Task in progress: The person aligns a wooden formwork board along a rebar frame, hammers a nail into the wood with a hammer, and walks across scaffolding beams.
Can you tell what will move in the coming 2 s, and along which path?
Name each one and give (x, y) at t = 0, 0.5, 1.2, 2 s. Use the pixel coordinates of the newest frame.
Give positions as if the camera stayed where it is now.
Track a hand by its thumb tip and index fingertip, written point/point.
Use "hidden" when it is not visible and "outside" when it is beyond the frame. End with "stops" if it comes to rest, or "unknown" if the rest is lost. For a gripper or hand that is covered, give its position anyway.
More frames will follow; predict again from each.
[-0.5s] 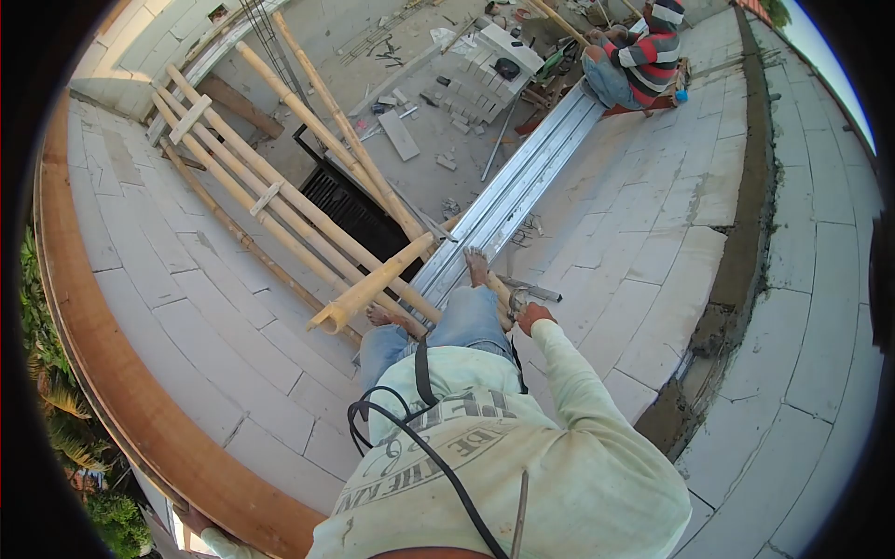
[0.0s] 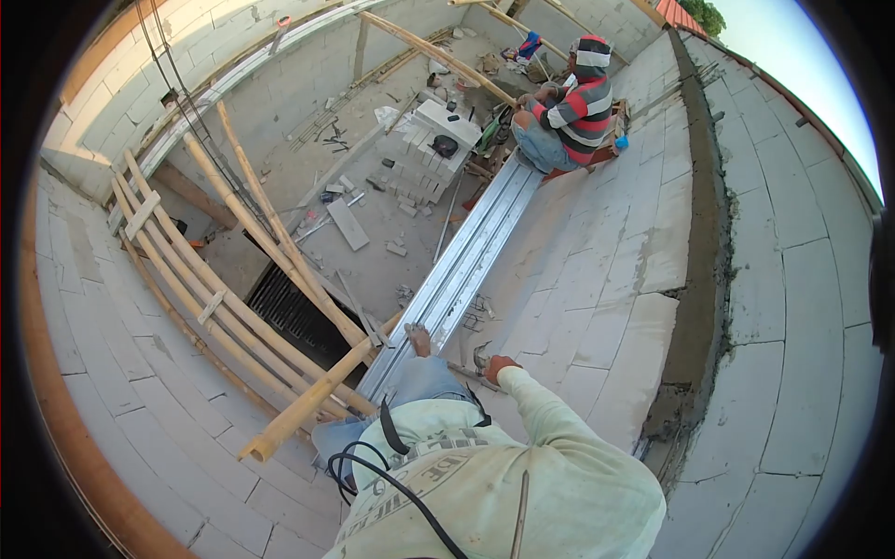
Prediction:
claw hammer: (485, 361) (558, 298) (677, 270) (743, 254)
left hand: (174, 548)/(162, 554) (178, 415)/(157, 416) (321, 257)/(310, 241) (381, 226)/(375, 221)
right hand: (485, 368)/(493, 362) (552, 302)/(558, 308) (672, 268)/(668, 277) (739, 251)/(740, 259)

